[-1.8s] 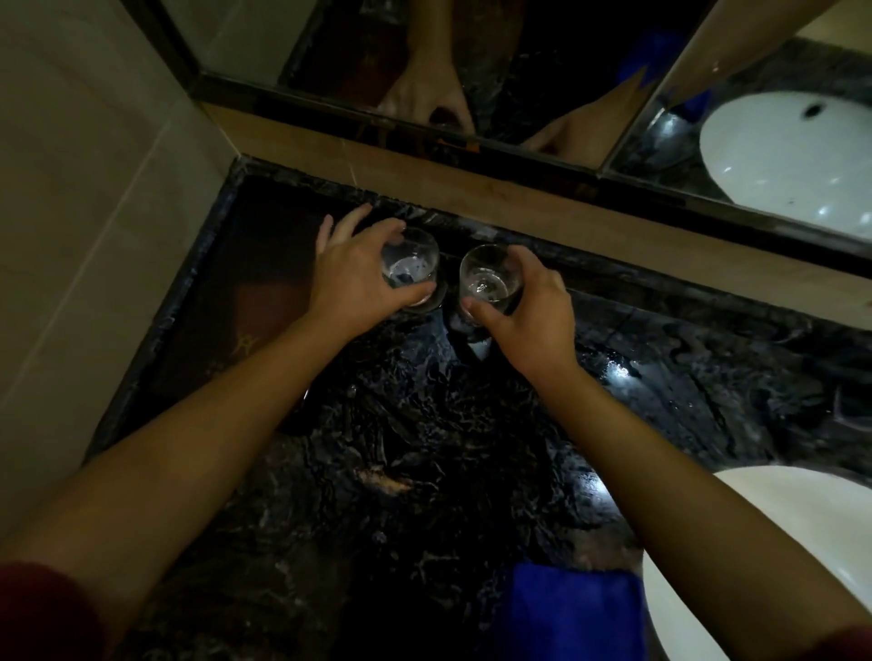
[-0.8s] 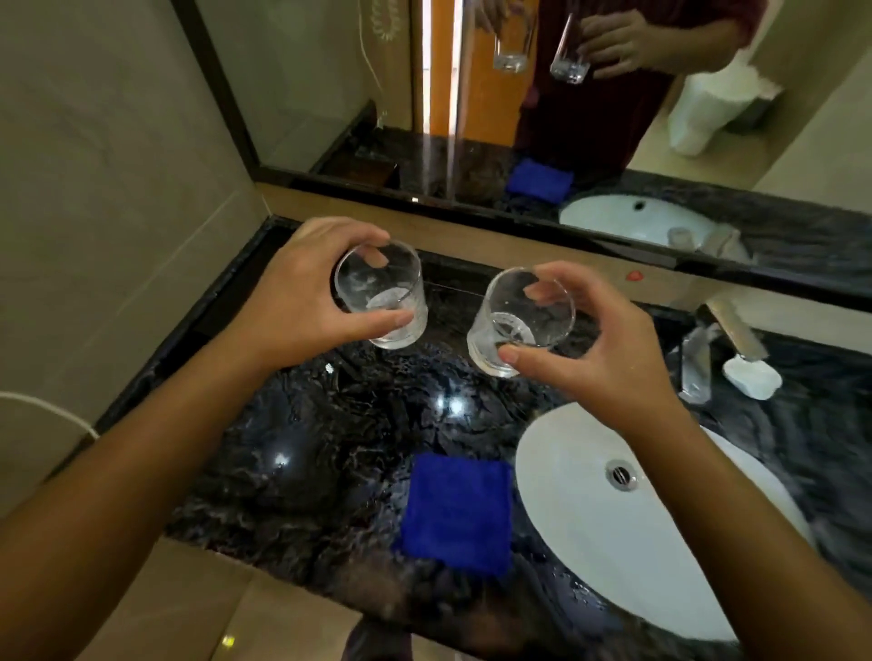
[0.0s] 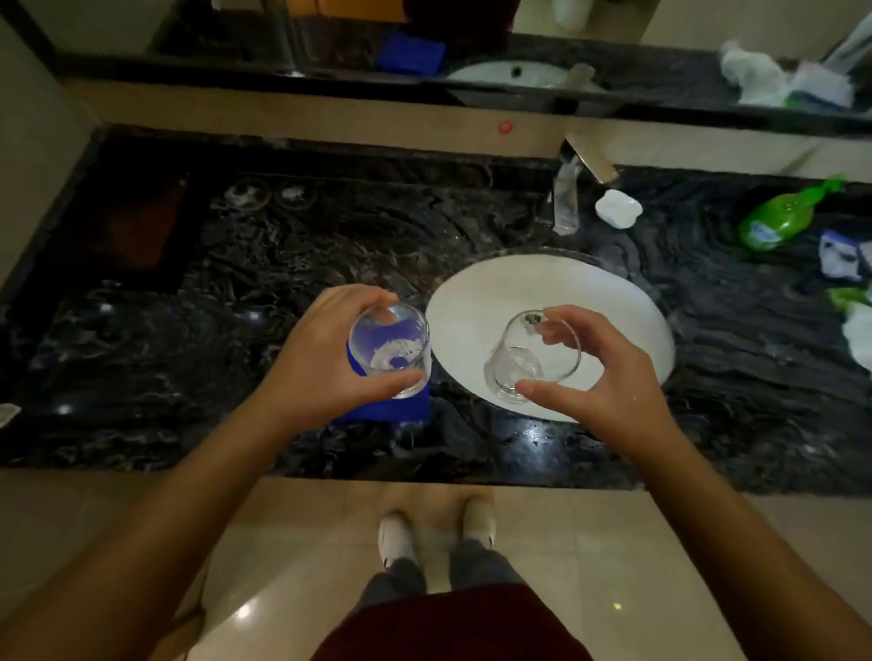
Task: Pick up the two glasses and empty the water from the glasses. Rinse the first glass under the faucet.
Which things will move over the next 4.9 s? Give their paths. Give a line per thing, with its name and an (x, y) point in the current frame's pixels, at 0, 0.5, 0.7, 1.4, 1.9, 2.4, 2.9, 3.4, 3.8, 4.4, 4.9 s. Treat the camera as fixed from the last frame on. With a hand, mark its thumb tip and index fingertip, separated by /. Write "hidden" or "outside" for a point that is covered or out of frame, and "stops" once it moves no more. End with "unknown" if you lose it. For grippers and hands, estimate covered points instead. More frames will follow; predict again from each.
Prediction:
clear drinking glass: (391, 349) (477, 418) (476, 437) (471, 439) (466, 435) (466, 435) (474, 433) stops
clear drinking glass: (533, 356) (559, 429) (554, 439) (552, 442) (556, 439) (556, 439) (557, 440) (557, 440) (563, 399) (541, 298) (540, 268)
left hand: (415, 378)/(397, 306) (502, 451)/(477, 386) (498, 466)/(472, 402) (492, 466)/(468, 404) (486, 462)/(465, 405) (488, 460)/(467, 403) (534, 464)/(508, 395) (571, 472)/(565, 404) (587, 425)/(562, 364) (556, 313)/(536, 273) (556, 273)/(531, 242)
right hand: (517, 392)/(543, 316) (556, 465)/(560, 399) (549, 474)/(556, 411) (547, 476)/(556, 414) (551, 474)/(558, 413) (551, 472)/(557, 413) (559, 474)/(566, 406) (623, 455)/(627, 415) (623, 455)/(628, 415) (623, 452)/(626, 416) (604, 260)/(606, 234)

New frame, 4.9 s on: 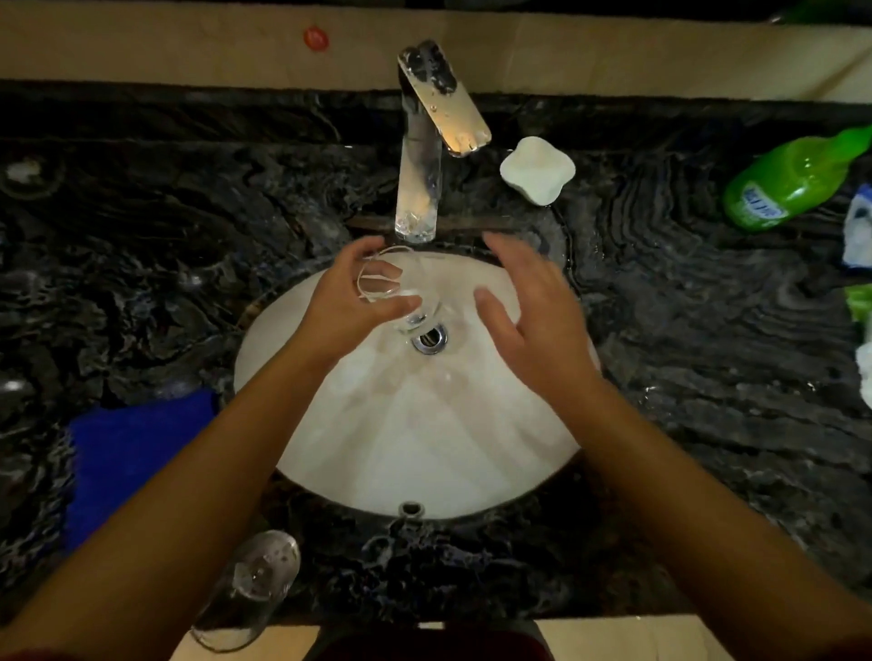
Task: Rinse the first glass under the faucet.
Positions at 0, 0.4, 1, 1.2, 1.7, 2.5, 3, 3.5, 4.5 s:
clear drinking glass: (401, 288) (416, 276) (418, 273) (415, 276) (410, 288) (399, 306) (414, 301) (415, 303) (428, 294)
left hand: (419, 301)/(386, 245) (432, 279)/(406, 232) (435, 268)/(411, 229) (427, 270)/(407, 237) (396, 268)/(404, 271) (398, 283)/(419, 292) (399, 257)/(392, 257) (409, 248)/(410, 263) (433, 258)/(411, 243)
right hand: (481, 289)/(490, 239) (454, 156)/(491, 108) (446, 117)/(480, 71) (458, 150)/(499, 100) (419, 249)/(416, 257) (400, 289)/(391, 287) (401, 255)/(396, 278) (422, 274)/(420, 297) (432, 268)/(410, 289)

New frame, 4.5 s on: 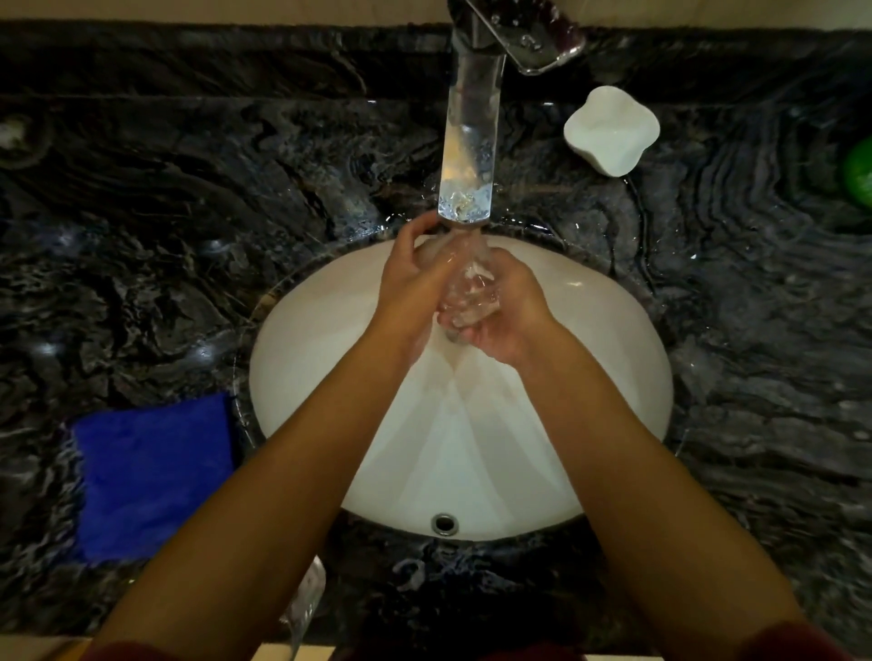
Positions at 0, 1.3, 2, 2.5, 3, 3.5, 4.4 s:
clear drinking glass: (466, 284) (442, 278) (452, 295) (454, 290) (454, 288) (447, 292) (463, 292)
left hand: (476, 244)/(448, 223) (421, 273)/(447, 286) (440, 259)/(452, 247) (428, 260)/(452, 253) (475, 310)/(455, 272) (477, 322)/(451, 271) (445, 258)/(444, 266)
right hand: (472, 253)/(445, 278) (450, 235)/(441, 246) (457, 240)/(438, 272) (475, 254)/(442, 300) (472, 283)/(464, 278) (443, 272)/(424, 280) (447, 261)/(437, 273)

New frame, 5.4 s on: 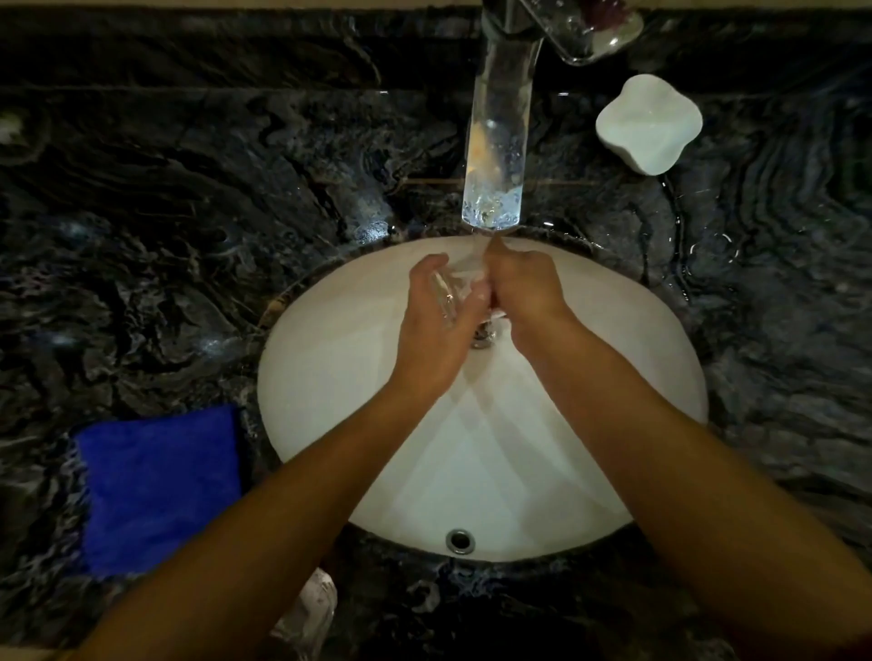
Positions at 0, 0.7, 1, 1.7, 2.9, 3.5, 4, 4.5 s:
clear drinking glass: (470, 292) (460, 291) (468, 287) (475, 294) (474, 270) (483, 283) (475, 281) (473, 300)
left hand: (480, 284)/(452, 262) (445, 256)/(465, 275) (442, 249)/(450, 260) (460, 253)/(454, 267) (432, 226)/(446, 254) (504, 298)/(471, 252) (474, 254)/(474, 267) (466, 242)/(481, 268)
right hand: (483, 235)/(473, 270) (449, 257)/(446, 290) (452, 241)/(441, 265) (490, 257)/(454, 268) (465, 297)/(452, 312) (471, 292)/(465, 295) (492, 243)/(466, 253) (460, 224)/(452, 252)

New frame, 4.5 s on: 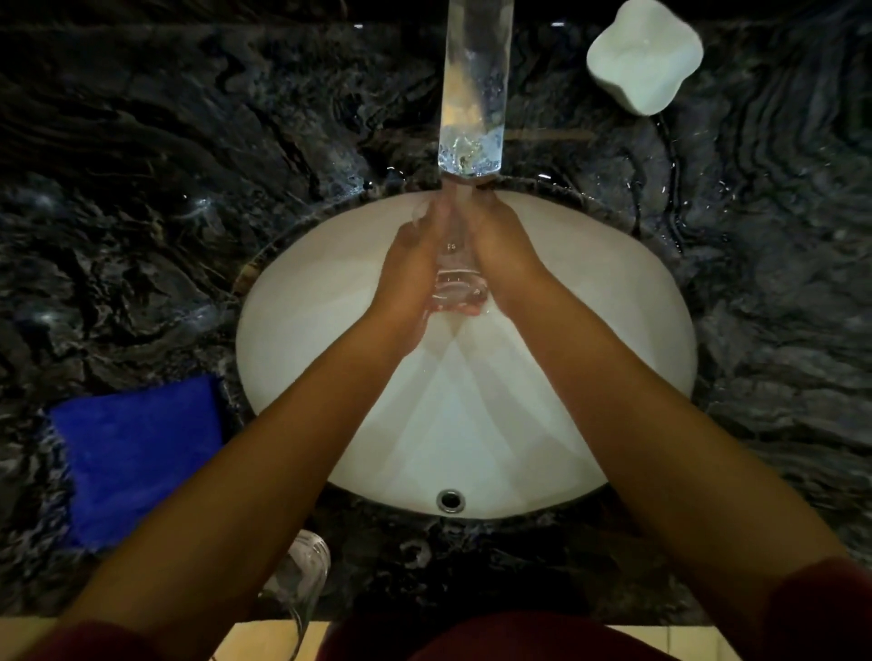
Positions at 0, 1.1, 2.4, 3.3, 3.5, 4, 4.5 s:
clear drinking glass: (456, 259) (447, 267) (459, 326) (427, 307) (411, 343) (411, 544) (453, 655)
left hand: (446, 195)/(465, 225) (414, 219)/(449, 254) (470, 398)/(426, 271) (478, 368)/(399, 236) (467, 403)/(377, 275) (467, 608)/(376, 488) outside/(430, 613)
right hand: (440, 176)/(434, 209) (460, 219)/(445, 241) (467, 348)/(481, 247) (508, 158)/outside (516, 187)/(576, 19) (581, 531)/(570, 458) (577, 524)/(569, 456)

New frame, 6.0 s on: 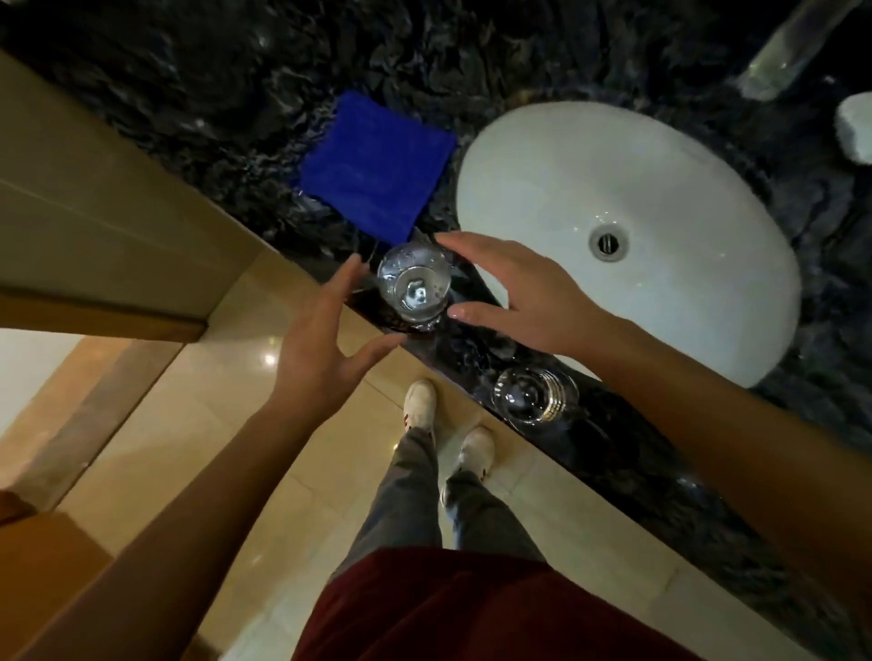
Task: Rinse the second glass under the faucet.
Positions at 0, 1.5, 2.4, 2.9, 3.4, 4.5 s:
clear drinking glass: (416, 285) (518, 200) (690, 158) (667, 144) (691, 153) (654, 179)
left hand: (402, 337)/(353, 256) (497, 204)/(503, 91) (729, 120)/(707, 75) (699, 103)/(692, 98) (720, 117)/(723, 114) (671, 139)/(668, 151)
right hand: (451, 306)/(443, 235) (527, 206)/(579, 122) (815, 141)/(837, 95) outside outside (694, 125)/(669, 164)

